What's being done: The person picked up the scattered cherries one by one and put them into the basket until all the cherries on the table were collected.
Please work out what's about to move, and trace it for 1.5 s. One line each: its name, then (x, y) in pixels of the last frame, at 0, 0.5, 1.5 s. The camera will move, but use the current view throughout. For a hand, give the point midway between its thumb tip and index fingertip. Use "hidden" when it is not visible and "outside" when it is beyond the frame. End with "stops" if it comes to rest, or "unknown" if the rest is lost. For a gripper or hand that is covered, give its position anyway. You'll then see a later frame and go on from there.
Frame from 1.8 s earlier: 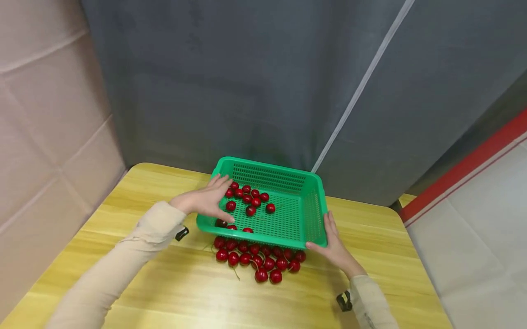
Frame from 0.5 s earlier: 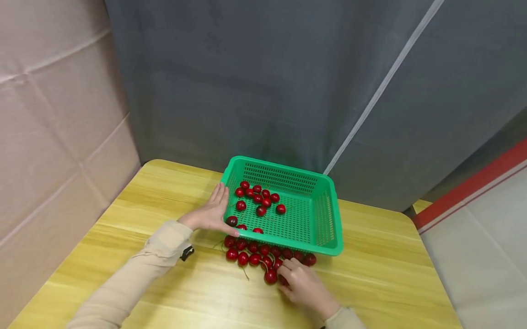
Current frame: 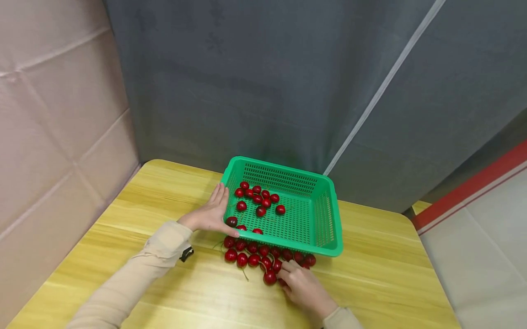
red cherry: (282, 281) (288, 269) (293, 191)
right hand: (279, 285) (286, 269) (298, 192)

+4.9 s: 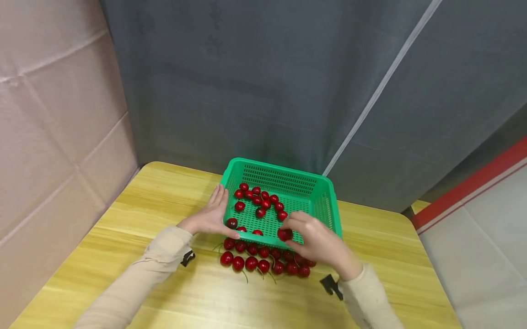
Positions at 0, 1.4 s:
red cherry: (285, 234) (285, 204)
right hand: (282, 239) (289, 192)

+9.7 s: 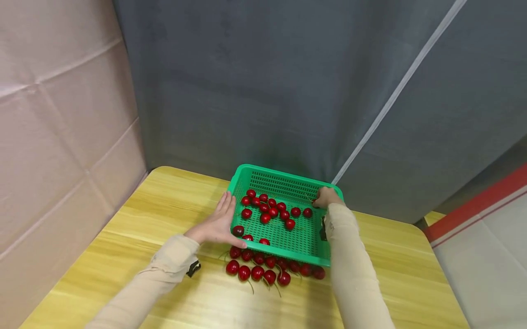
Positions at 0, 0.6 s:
right hand: (318, 204) (312, 189)

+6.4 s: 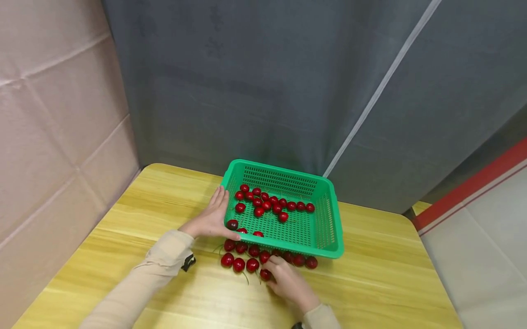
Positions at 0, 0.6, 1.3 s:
red cherry: (266, 273) (270, 270) (271, 201)
right hand: (264, 278) (269, 274) (265, 205)

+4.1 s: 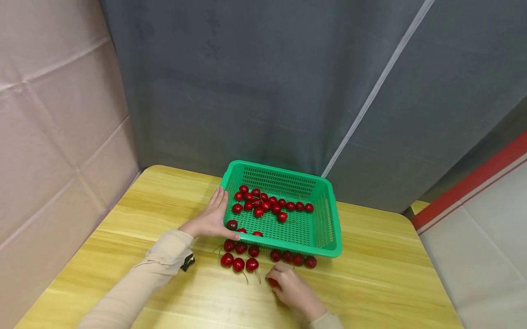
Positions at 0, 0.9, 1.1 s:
red cherry: (273, 281) (297, 189) (292, 178)
right hand: (268, 286) (292, 196) (289, 182)

